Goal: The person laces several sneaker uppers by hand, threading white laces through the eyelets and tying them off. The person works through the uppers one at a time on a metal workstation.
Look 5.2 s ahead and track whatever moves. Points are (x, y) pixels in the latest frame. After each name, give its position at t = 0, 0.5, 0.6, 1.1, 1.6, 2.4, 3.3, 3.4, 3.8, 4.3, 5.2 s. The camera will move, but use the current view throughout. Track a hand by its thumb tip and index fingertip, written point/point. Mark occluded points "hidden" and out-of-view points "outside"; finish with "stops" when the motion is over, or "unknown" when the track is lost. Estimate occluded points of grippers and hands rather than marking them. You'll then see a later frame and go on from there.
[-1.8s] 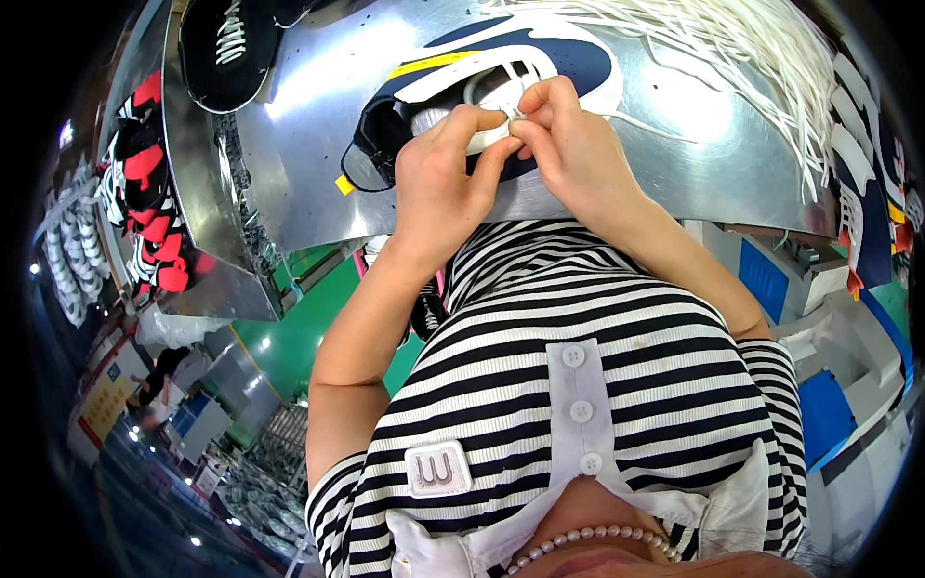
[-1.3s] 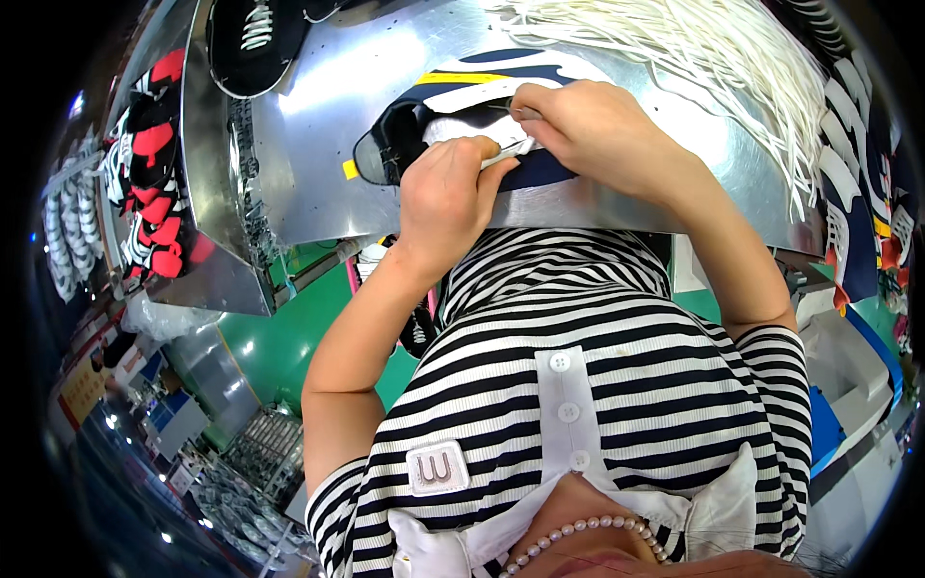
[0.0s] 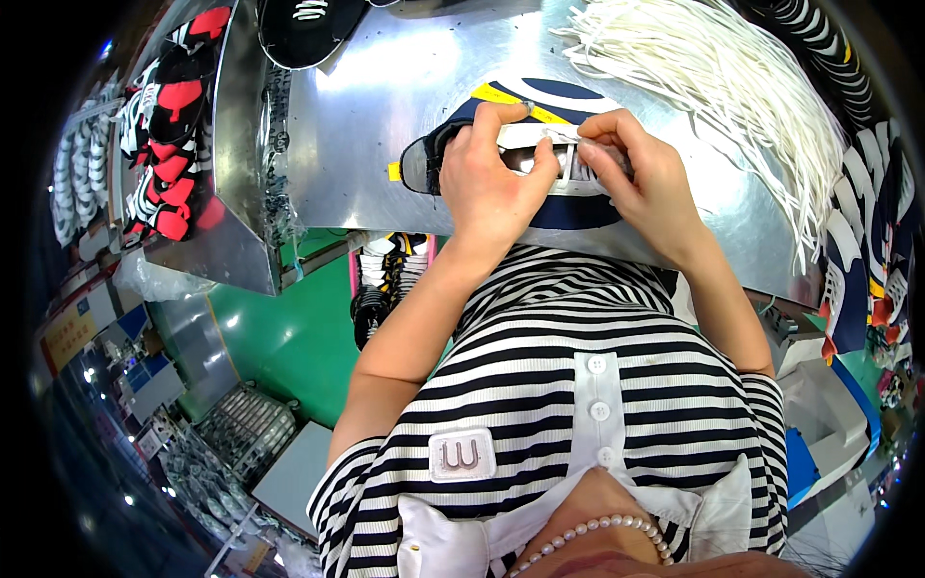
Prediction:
navy and white sneaker upper with yellow stripe: (528, 150) (541, 128) (527, 128) (564, 119) (554, 111) (565, 95) (552, 110) (549, 108) (549, 114) (541, 131) (550, 135)
white shoelace: (568, 159) hidden hidden hidden (584, 110) (596, 127) (593, 107) (592, 105) (591, 113) (573, 164) (623, 145)
small lacing awl with gray handle: (607, 149) hidden hidden hidden (646, 146) (624, 220) (620, 163) (620, 157) (614, 165) (709, 153) hidden
left hand: (542, 145)/(514, 116) (538, 160)/(534, 115) (538, 147)/(530, 106) (551, 131)/(549, 95) (553, 161)/(535, 112) (574, 136)/(578, 114) (584, 145)/(559, 123) (584, 144)/(557, 122) (584, 157)/(564, 137) (556, 174)/(553, 169) (568, 181)/(570, 162)
right hand: (584, 150)/(589, 130) (574, 140)/(562, 104) (577, 134)/(574, 102) (606, 119)/(612, 101) (621, 147)/(637, 137) (586, 221)/(584, 218) (620, 129)/(634, 113) (615, 158)/(624, 148) (605, 160)/(619, 161) (667, 152)/(666, 122) (814, 41)/(801, 13)

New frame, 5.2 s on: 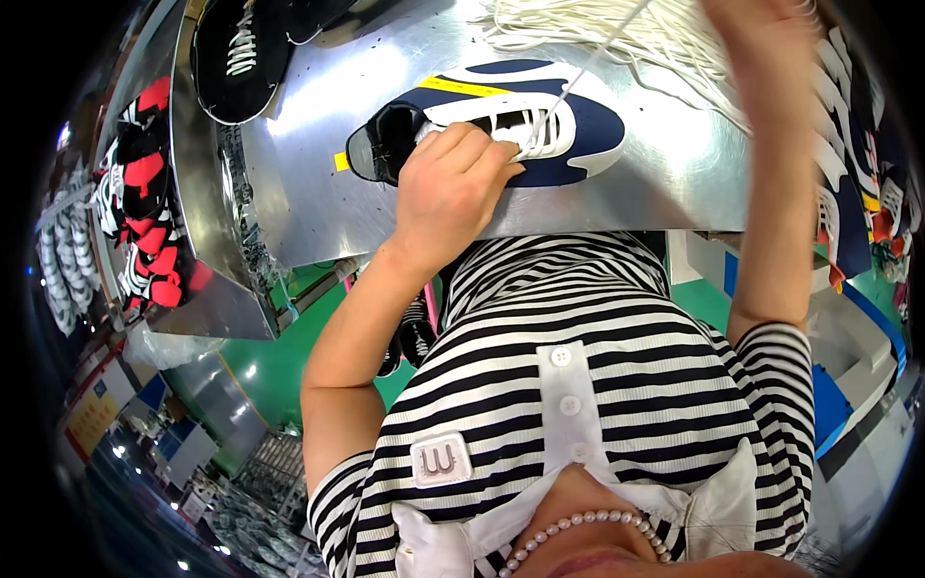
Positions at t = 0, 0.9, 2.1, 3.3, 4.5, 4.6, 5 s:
navy and white sneaker upper with yellow stripe: (484, 127) (468, 142) (473, 137) (467, 122) (470, 132) (474, 128) (476, 141)
white shoelace: (546, 118) (504, 157) (512, 137) (494, 115) (509, 122) (514, 118) (511, 126)
small lacing awl with gray handle: hidden (524, 90) (573, 64) (539, 145) (580, 90) (584, 85) (561, 106)
left hand: (514, 168)/(509, 150) (500, 128)/(450, 99) (487, 159)/(461, 103) (478, 170)/(461, 145) (493, 168)/(485, 139) (500, 173)/(492, 143) (474, 179)/(457, 168)

